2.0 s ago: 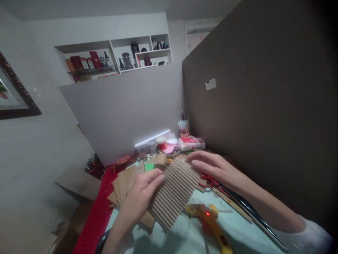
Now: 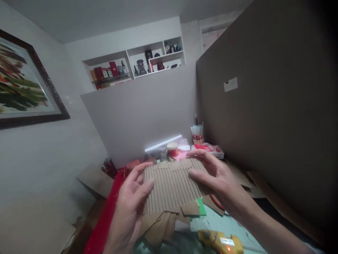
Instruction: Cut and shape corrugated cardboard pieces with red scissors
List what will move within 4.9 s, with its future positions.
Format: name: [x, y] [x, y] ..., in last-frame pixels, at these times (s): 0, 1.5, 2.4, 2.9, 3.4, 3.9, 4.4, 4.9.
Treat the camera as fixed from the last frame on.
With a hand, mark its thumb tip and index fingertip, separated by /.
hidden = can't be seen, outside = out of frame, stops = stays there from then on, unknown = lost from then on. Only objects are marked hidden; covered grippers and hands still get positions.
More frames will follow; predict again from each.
corrugated cardboard piece: [173, 186] [179, 201] [174, 204] [176, 203] [176, 203] [168, 192] [162, 190] [170, 197]
left hand: [155, 175]/[151, 164] [184, 192]/[175, 179] [179, 194]/[186, 194] [182, 198]/[190, 201] [171, 183]/[169, 181] [169, 180]/[160, 170] [176, 187]/[167, 182] [166, 178]/[158, 170]
right hand: [188, 168]/[188, 157] [191, 182]/[189, 194] [183, 187]/[180, 195] [190, 185]/[190, 201] [183, 179]/[186, 176] [182, 177]/[185, 180] [184, 180]/[179, 179] [188, 170]/[188, 173]

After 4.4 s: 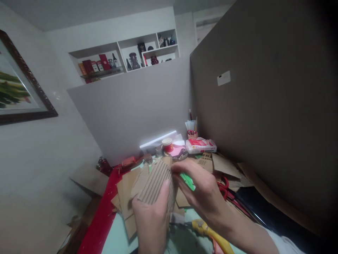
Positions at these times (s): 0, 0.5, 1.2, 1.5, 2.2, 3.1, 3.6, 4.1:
corrugated cardboard piece: [156, 185] [164, 192] [148, 175] [133, 173] [113, 173] [89, 179] [110, 176] [127, 176]
red-handled scissors: [223, 188] [223, 188] [223, 188] [223, 188] [223, 188] [223, 188] [223, 188] [201, 192]
left hand: [169, 181]/[160, 177] [160, 173]/[152, 165] [157, 172]/[152, 167] [142, 168]/[137, 163] [128, 170]/[123, 167] [99, 169]/[102, 167] [117, 170]/[111, 165] [128, 170]/[120, 161]
right hand: [178, 174]/[173, 174] [182, 164]/[181, 167] [185, 161]/[181, 166] [194, 151]/[190, 153] [188, 194]/[188, 187] [192, 187]/[193, 181] [193, 185]/[192, 177] [201, 177]/[205, 175]

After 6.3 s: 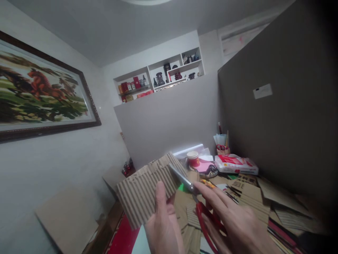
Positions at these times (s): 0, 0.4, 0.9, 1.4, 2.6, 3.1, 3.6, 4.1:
corrugated cardboard piece: [149, 188] [150, 190] [150, 194] [152, 191] [155, 196] [152, 193] [148, 190] [148, 194]
red-handled scissors: [197, 198] [194, 202] [193, 200] [193, 201] [195, 201] [206, 195] [209, 195] [199, 202]
left hand: [159, 180]/[171, 185] [159, 181]/[162, 181] [160, 182]/[161, 181] [161, 180]/[171, 183] [164, 183]/[159, 179] unknown
right hand: [203, 210]/[192, 181] [203, 212]/[192, 186] [201, 210]/[190, 186] [201, 209]/[190, 186] [203, 212]/[192, 187] [205, 207]/[198, 184] [207, 201]/[198, 182] [205, 208]/[196, 185]

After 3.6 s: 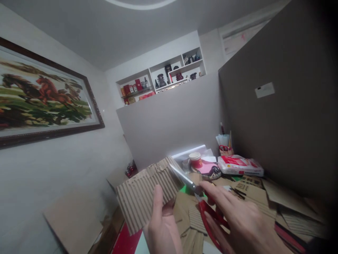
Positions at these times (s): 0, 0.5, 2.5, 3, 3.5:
corrugated cardboard piece: [148, 192] [147, 196] [155, 207] [158, 202] [161, 198]
red-handled scissors: [200, 198] [196, 203] [194, 205] [195, 204] [214, 184]
left hand: [157, 182]/[146, 175] [158, 183]/[147, 177] [168, 191]/[179, 190] unknown
right hand: [207, 204]/[198, 184] [205, 210]/[196, 187] [200, 211]/[192, 188] [204, 212]/[194, 188] [221, 190]/[209, 172]

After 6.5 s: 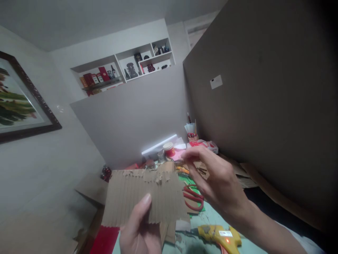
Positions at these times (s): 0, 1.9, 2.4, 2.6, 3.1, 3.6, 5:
corrugated cardboard piece: [145, 198] [141, 200] [147, 199] [145, 195] [140, 186] [148, 184] [143, 194]
right hand: [187, 161]/[182, 163] [177, 181]/[173, 187] [184, 167]/[178, 172] [179, 182]/[169, 184] [175, 196]/[167, 198] [181, 179]/[178, 190] [176, 196]/[171, 206]

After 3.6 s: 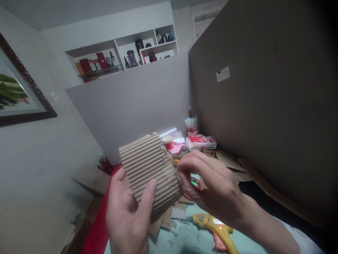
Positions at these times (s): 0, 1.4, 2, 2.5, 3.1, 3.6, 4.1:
corrugated cardboard piece: [150, 173] [145, 183] [146, 181] [149, 174] [163, 190] [156, 196] [139, 183]
left hand: [157, 174]/[133, 161] [157, 179]/[145, 172] [157, 179]/[144, 174] [158, 177]/[142, 167] [133, 170]/[120, 154] [115, 175]/[131, 159] [140, 177]/[135, 167]
right hand: [184, 170]/[181, 180] [179, 186]/[174, 195] [176, 187]/[170, 199] [168, 184]/[174, 185] [185, 176]/[191, 188] [189, 166]/[193, 177] [180, 157]/[178, 167]

